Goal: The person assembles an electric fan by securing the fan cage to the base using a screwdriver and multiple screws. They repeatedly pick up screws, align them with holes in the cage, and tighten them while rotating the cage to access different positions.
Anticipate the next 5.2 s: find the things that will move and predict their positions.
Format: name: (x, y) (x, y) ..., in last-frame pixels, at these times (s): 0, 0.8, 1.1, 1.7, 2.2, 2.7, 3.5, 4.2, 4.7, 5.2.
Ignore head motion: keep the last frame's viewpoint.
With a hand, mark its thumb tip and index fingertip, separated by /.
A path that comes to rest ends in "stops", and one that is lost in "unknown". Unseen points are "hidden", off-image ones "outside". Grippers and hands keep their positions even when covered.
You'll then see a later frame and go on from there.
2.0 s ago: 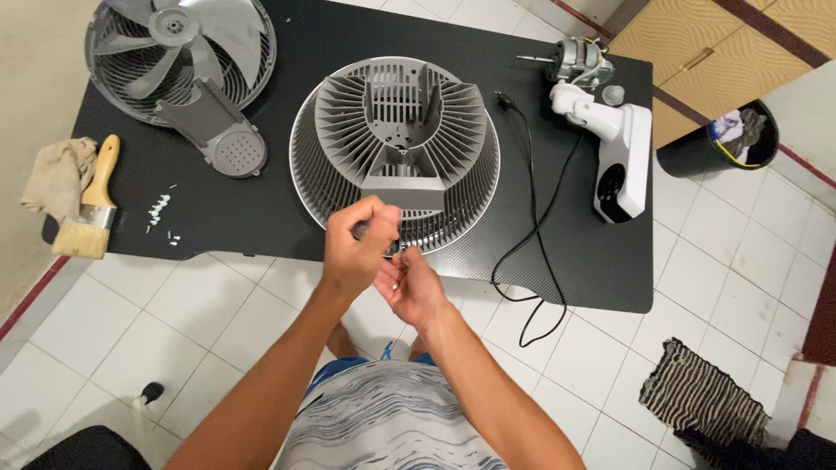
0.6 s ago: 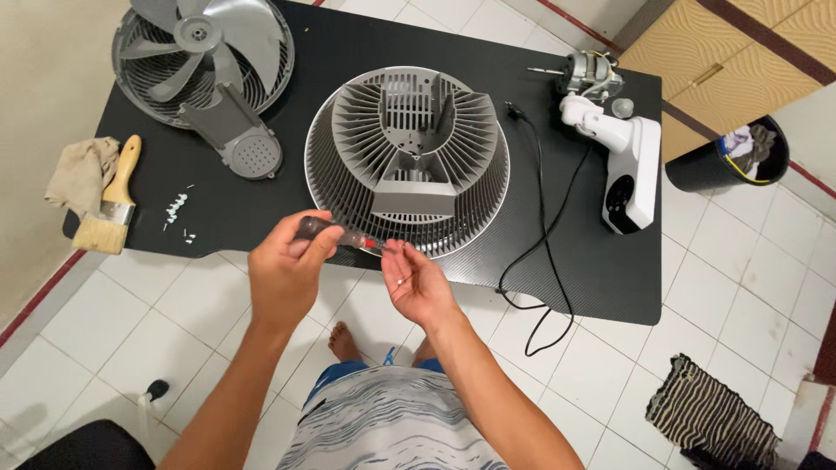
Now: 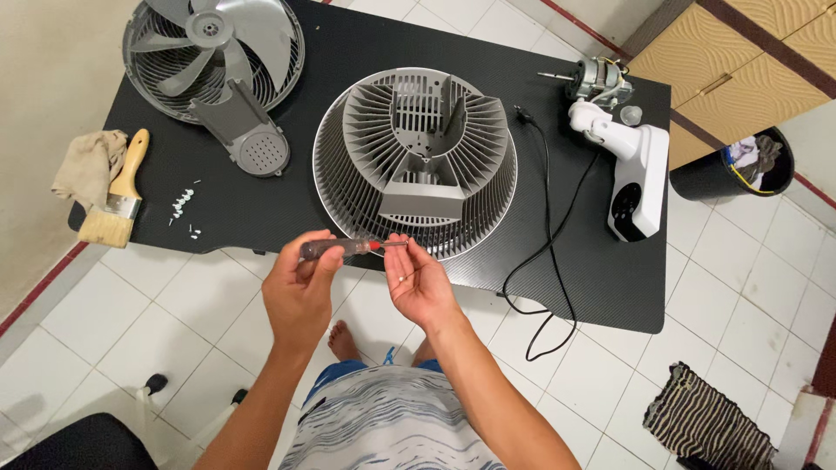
screwdriver with dark and red handle: (350, 247) (380, 267) (392, 257) (406, 238) (412, 235) (414, 236) (414, 236) (426, 225) (431, 225) (427, 233)
left hand: (334, 253)/(326, 235) (379, 282)/(378, 257) (394, 270)/(393, 244) (411, 248)/(410, 226) (421, 245)/(419, 223) (422, 246)/(421, 225) (414, 245)/(421, 226) (431, 243)/(415, 222) (426, 245)/(418, 226) (423, 242)/(421, 226)
right hand: (412, 240)/(403, 237) (416, 254)/(409, 253) (418, 255)/(413, 253) (422, 259)/(413, 254) (433, 275)/(422, 269) (451, 281)/(443, 275) (452, 261)/(440, 255) (415, 246)/(416, 233) (417, 240)/(427, 231) (410, 250)/(413, 229)

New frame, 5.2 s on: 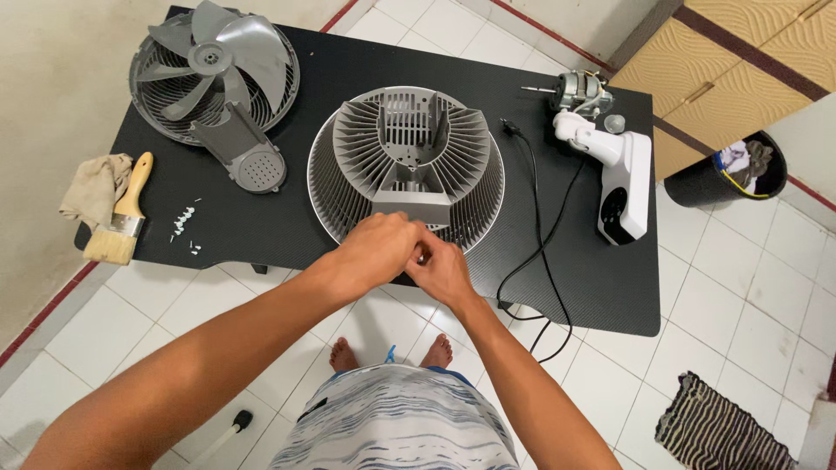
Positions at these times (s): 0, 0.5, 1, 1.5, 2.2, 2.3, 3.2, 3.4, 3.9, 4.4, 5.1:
screwdriver with dark and red handle: (419, 243) (420, 242) (417, 239) (420, 246) (422, 245) (423, 246) (432, 242) (434, 248) (436, 247) (428, 243) (430, 241)
left hand: (416, 251)/(414, 236) (418, 250)/(418, 234) (415, 251)/(405, 234) (411, 251)/(413, 238) (415, 250)/(415, 236) (415, 252)/(419, 241) (419, 256)/(411, 249) (418, 259)/(420, 245) (417, 251)/(419, 231) (412, 250)/(414, 215) (420, 242)/(412, 227)
right hand: (405, 261)/(408, 240) (406, 255)/(415, 252) (408, 254)/(417, 241) (408, 256)/(415, 251) (408, 256)/(416, 247) (410, 258)/(418, 255) (437, 257)/(433, 229) (425, 266)/(423, 236) (437, 253)/(429, 230) (437, 251)/(426, 216) (434, 250)/(426, 226)

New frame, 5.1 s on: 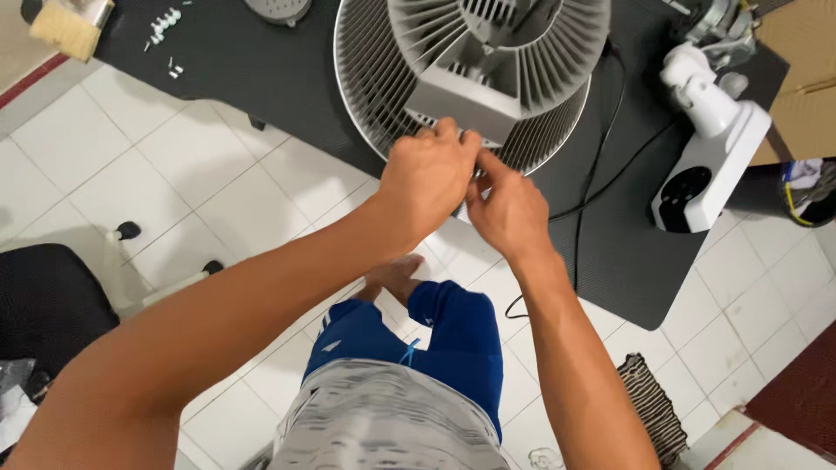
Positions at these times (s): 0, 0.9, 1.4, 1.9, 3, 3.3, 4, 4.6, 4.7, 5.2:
left hand: (457, 173)/(455, 150) (449, 161)/(457, 135) (440, 166)/(451, 139) (446, 195)/(450, 160) (450, 173)/(445, 152) (457, 183)/(451, 156) (446, 173)/(458, 149) (431, 175)/(452, 156) (436, 168)/(441, 155) (442, 172)/(451, 150)
right hand: (469, 189)/(471, 154) (468, 186)/(472, 134) (462, 184)/(462, 139) (449, 188)/(470, 163) (459, 182)/(461, 168) (456, 183)/(463, 169) (465, 183)/(462, 178) (468, 182)/(462, 169) (470, 184)/(459, 167) (468, 179)/(461, 176)

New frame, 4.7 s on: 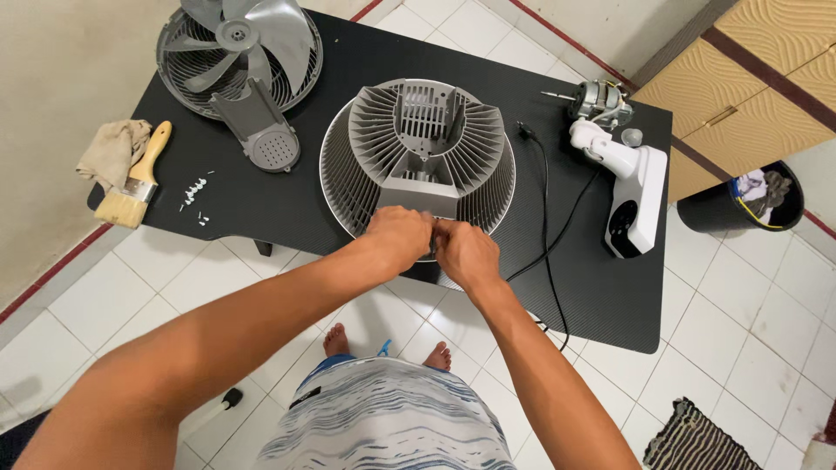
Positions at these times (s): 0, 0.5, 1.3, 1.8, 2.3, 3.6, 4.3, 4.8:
screwdriver with dark and red handle: (432, 236) (433, 236) (332, 209) (325, 201) (311, 159) (314, 256) (366, 244) (333, 202)
left hand: (414, 234)/(416, 225) (419, 236)/(423, 219) (347, 208)/(338, 204) (337, 207)/(324, 178) (319, 169)/(315, 147) (320, 263)/(318, 249) (374, 263)/(375, 240) (332, 198)/(318, 185)
right hand: (441, 237)/(430, 228) (439, 234)/(434, 234) (512, 194)/(512, 175) (495, 213)/(492, 203) (466, 217)/(471, 220) (330, 254)/(332, 248) (396, 263)/(386, 265) (403, 240)/(395, 240)

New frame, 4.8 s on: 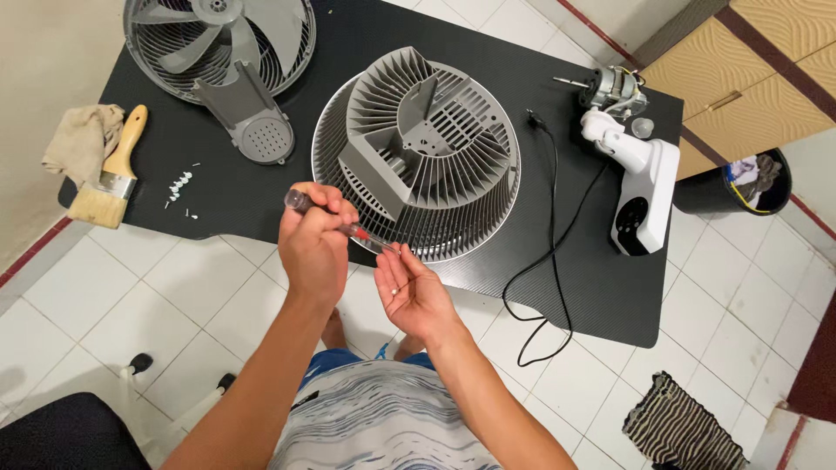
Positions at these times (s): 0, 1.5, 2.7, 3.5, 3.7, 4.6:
screwdriver with dark and red handle: (337, 221) (371, 236) (402, 243) (413, 242) (413, 246) (423, 245)
left hand: (335, 216)/(320, 203) (373, 241)/(359, 225) (422, 249)/(418, 233) (429, 250)/(421, 234) (429, 253)/(420, 236) (441, 255)/(418, 234)
right hand: (407, 248)/(398, 247) (439, 240)/(430, 235) (411, 275)/(403, 271) (430, 281)/(414, 275) (432, 278)/(418, 272) (415, 260)/(421, 242)

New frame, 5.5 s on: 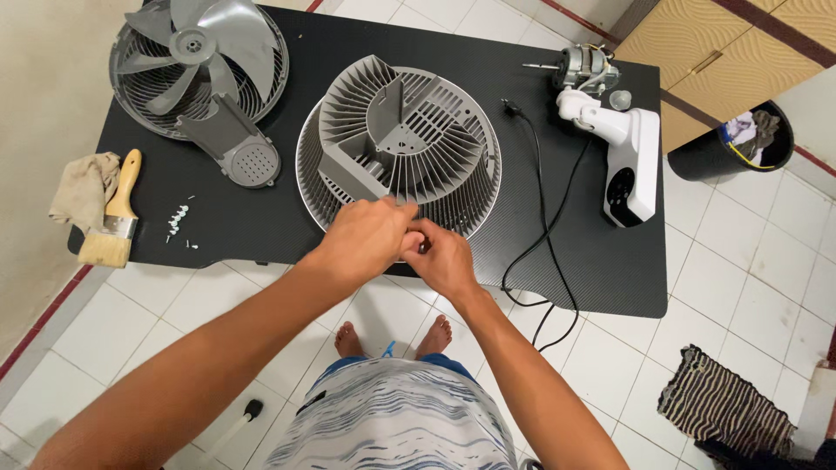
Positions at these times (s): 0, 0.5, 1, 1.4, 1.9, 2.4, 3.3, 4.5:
screwdriver with dark and red handle: (409, 232) (406, 234) (410, 236) (409, 236) (411, 238) (412, 244) (415, 250) (411, 244)
left hand: (414, 242)/(400, 224) (408, 239)/(393, 232) (400, 246)/(403, 235) (404, 247)/(392, 240) (410, 245)/(392, 245) (394, 252)/(403, 245) (401, 256)/(408, 249) (396, 254)/(402, 243)

